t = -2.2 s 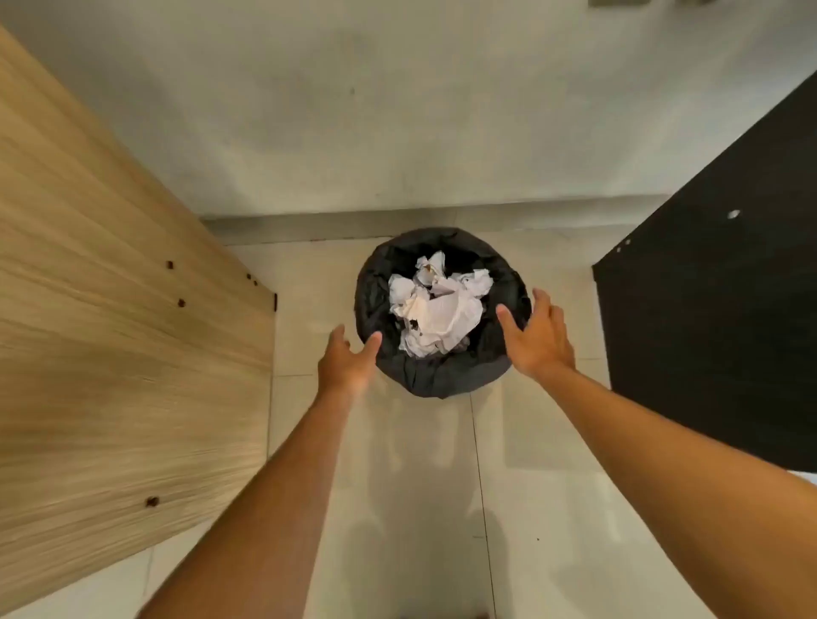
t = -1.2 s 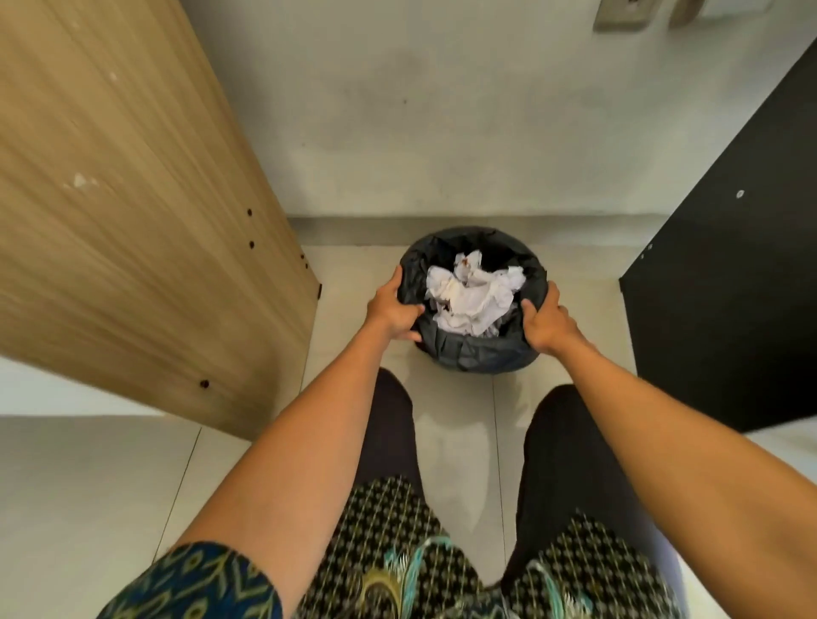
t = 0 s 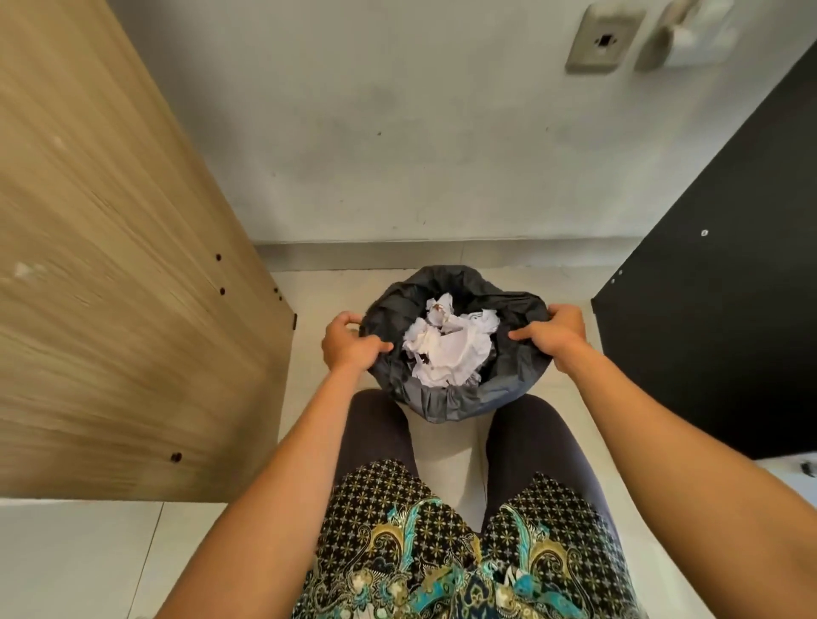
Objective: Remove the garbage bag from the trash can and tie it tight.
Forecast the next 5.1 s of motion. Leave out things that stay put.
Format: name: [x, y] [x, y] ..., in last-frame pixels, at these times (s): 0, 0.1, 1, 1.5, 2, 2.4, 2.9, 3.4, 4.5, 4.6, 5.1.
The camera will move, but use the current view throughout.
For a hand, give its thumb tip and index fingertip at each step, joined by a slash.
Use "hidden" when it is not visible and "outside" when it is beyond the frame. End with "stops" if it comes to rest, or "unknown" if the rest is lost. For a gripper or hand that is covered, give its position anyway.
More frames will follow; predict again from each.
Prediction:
black garbage bag with crumpled paper: [454, 343] [456, 344] [456, 385] [461, 381] [464, 390] [462, 383] [463, 379] [460, 373] [474, 381] stops
left hand: [392, 347]/[371, 325] [386, 346]/[381, 324] [383, 353]/[375, 334] [393, 313]/[388, 321] [428, 318]/[420, 330] [433, 315]/[420, 286] [379, 369]/[372, 364] [393, 422]/[386, 395] [398, 348]/[382, 362] [408, 338]/[398, 351] [402, 340]/[391, 339]
right hand: [508, 340]/[522, 325] [517, 338]/[516, 317] [509, 351]/[515, 343] [502, 310]/[512, 329] [468, 317]/[476, 331] [472, 319]/[476, 301] [521, 344]/[532, 337] [530, 404]/[526, 388] [523, 338]/[577, 334] [507, 334]/[545, 336] [517, 341]/[538, 347]

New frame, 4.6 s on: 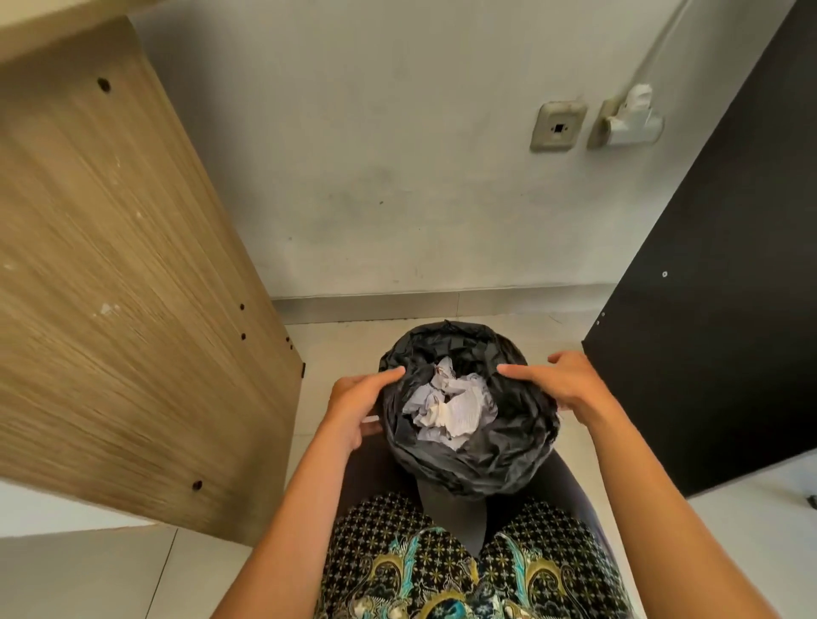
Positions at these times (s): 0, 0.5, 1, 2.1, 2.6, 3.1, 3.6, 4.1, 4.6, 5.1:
black garbage bag with crumpled paper: [467, 407] [471, 404] [463, 359] [449, 368] [443, 363] [441, 382] [447, 383] [448, 382] [447, 381] [451, 388]
left hand: [408, 370]/[400, 384] [402, 372]/[393, 372] [343, 331]/[328, 318] [387, 330]/[364, 318] [372, 331]/[363, 338] [363, 346]/[382, 343] [386, 317]/[400, 335] [427, 344]/[435, 336] [416, 315]/[435, 347] [424, 328]/[449, 334]
right hand: [495, 363]/[532, 368] [506, 372]/[526, 377] [549, 284]/[570, 288] [507, 333]/[509, 319] [497, 324]/[489, 306] [473, 308]/[472, 309] [448, 315]/[440, 333] [453, 334]/[447, 328] [443, 305]/[452, 341] [456, 307]/[426, 325]

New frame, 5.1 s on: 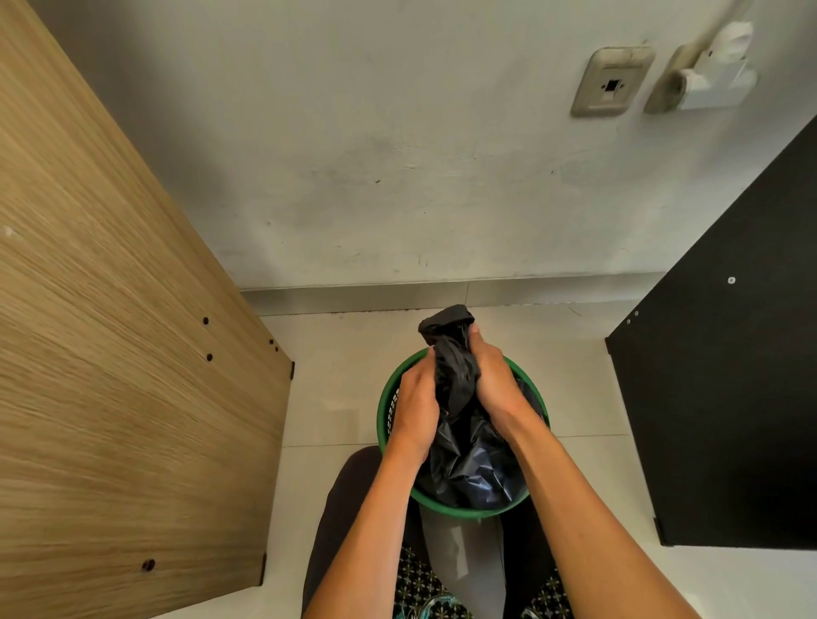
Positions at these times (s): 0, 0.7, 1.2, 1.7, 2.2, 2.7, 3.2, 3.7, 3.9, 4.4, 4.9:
black garbage bag with crumpled paper: [465, 428] [464, 434] [471, 441] [456, 441] [465, 444] [461, 445] [450, 439] [456, 455] [451, 458] [471, 450] [475, 442]
left hand: [432, 351]/[462, 359] [436, 353]/[459, 364] [446, 366]/[467, 380] [428, 367]/[451, 381] [437, 366]/[439, 385] [443, 363]/[451, 374] [443, 368]/[453, 376] [468, 394]/[461, 381] [460, 389]/[458, 387] [437, 377]/[445, 401] [411, 376]/[408, 415]
right hand: [472, 324]/[434, 344] [427, 390]/[443, 326] [466, 335]/[492, 360] [450, 414]/[462, 339] [489, 395]/[460, 340] [473, 410]/[464, 355] [463, 435]/[463, 428] [445, 427]/[475, 442] [442, 430]/[462, 432] [493, 422]/[510, 450] [538, 431]/[554, 446]

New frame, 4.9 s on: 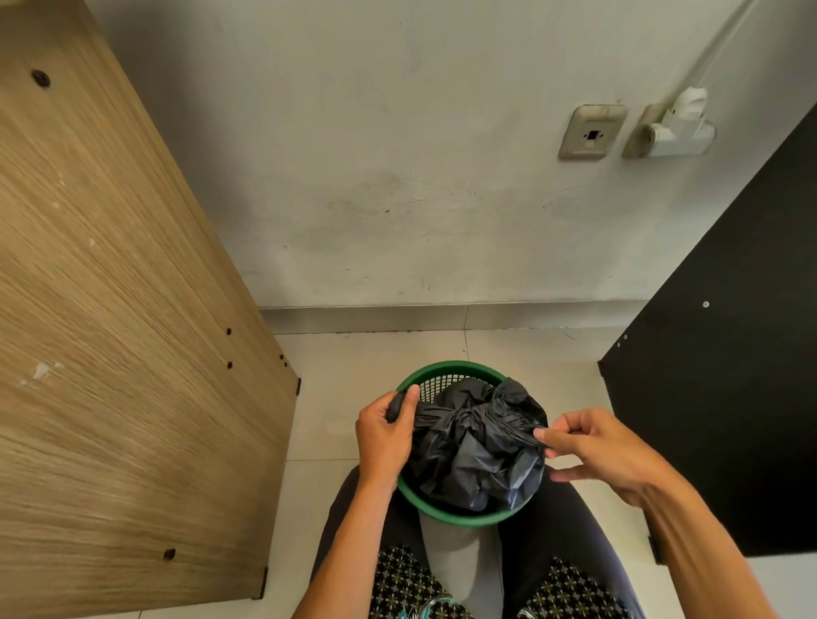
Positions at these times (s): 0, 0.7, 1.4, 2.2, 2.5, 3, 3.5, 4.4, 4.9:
black garbage bag with crumpled paper: [475, 443] [484, 442] [471, 442] [484, 443] [481, 440] [472, 437] [477, 445] [468, 471] [469, 482]
left hand: [416, 385]/[413, 421] [468, 428]/[438, 372] [417, 409]/[414, 392] [437, 386]/[384, 346] [480, 424]/[451, 397] [475, 442]/[421, 451] [458, 437]/[417, 450] [440, 459]/[410, 469] [431, 440]/[394, 467]
right hand: [532, 435]/[547, 449] [508, 410]/[519, 419] [521, 416]/[528, 403] [513, 392]/[526, 349] [468, 415]/[477, 385] [443, 421]/[475, 406] [433, 416]/[467, 415] [420, 433]/[451, 433] [417, 422]/[437, 450]

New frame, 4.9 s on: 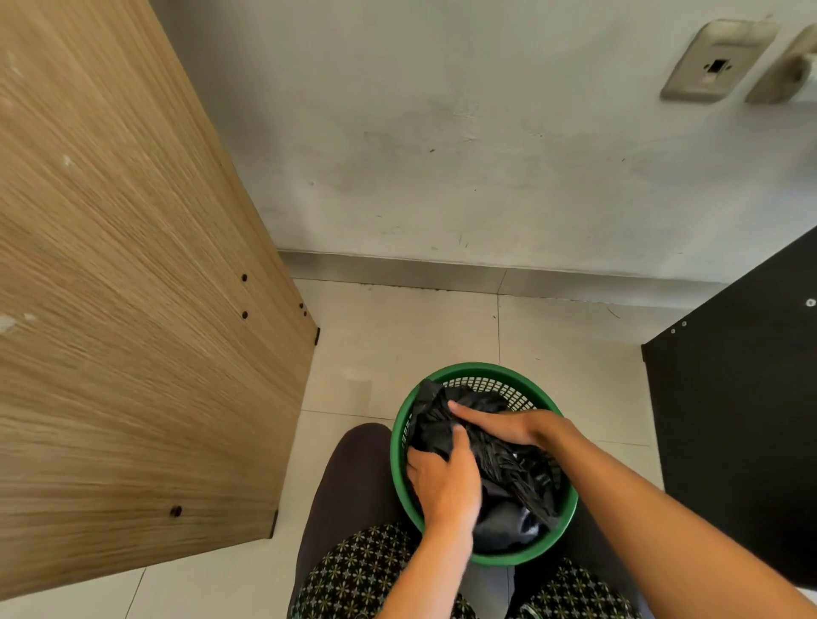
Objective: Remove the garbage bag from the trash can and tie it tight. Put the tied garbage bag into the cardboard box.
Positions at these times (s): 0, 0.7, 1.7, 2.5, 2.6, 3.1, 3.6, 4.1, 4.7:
black garbage bag with crumpled paper: [493, 467] [493, 474] [533, 478] [549, 443] [537, 426] [499, 301] hidden hidden hidden
left hand: [457, 420]/[412, 439] [455, 424]/[437, 453] [495, 451]/[443, 390] [511, 359]/[486, 332] [524, 365]/[481, 321] [503, 259]/[455, 250] unknown
right hand: [443, 399]/[459, 424] [451, 414]/[466, 441] [572, 406]/[543, 421] [570, 423]/[648, 314] [542, 399]/[630, 307] [502, 276]/[597, 256] unknown

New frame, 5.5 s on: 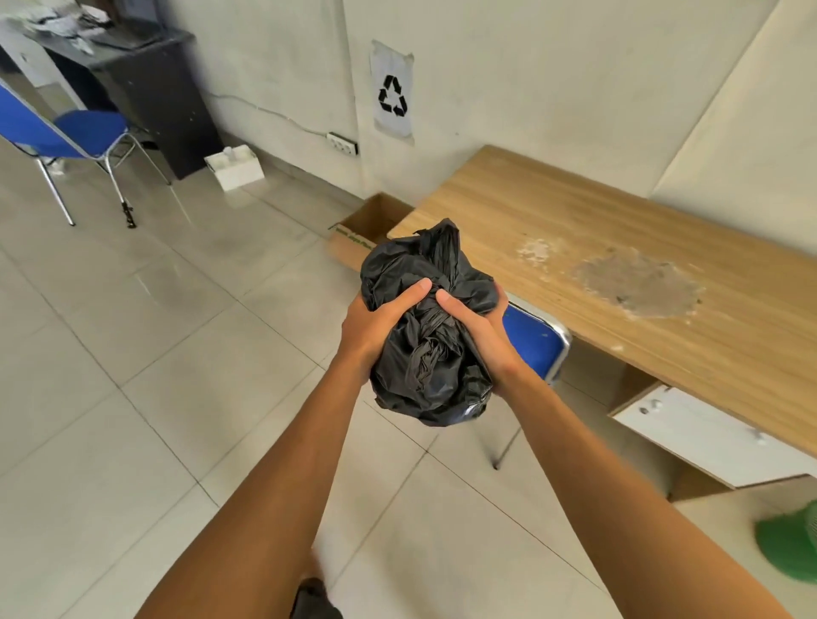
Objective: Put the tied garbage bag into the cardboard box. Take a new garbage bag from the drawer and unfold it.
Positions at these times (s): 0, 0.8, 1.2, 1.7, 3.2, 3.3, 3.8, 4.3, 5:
black garbage bag with crumpled paper: [428, 327] [278, 166] [291, 126] [341, 131] [386, 233] [387, 232] [389, 250] [391, 258] [391, 258]
left hand: [429, 284]/[404, 278] [275, 129]/[287, 143] [290, 98]/[299, 109] [345, 111]/[351, 119] [387, 229]/[386, 217] [383, 233]/[388, 220] [380, 255]/[385, 240] [383, 187]/[386, 178] [346, 58]/[355, 38]
right hand: [436, 298]/[490, 279] [285, 145]/[335, 160] [297, 108]/[338, 127] [346, 118]/[378, 138] [388, 232]/[411, 230] [383, 234]/[401, 225] [381, 246]/[393, 235] [394, 195]/[413, 188] [351, 81]/[380, 68]

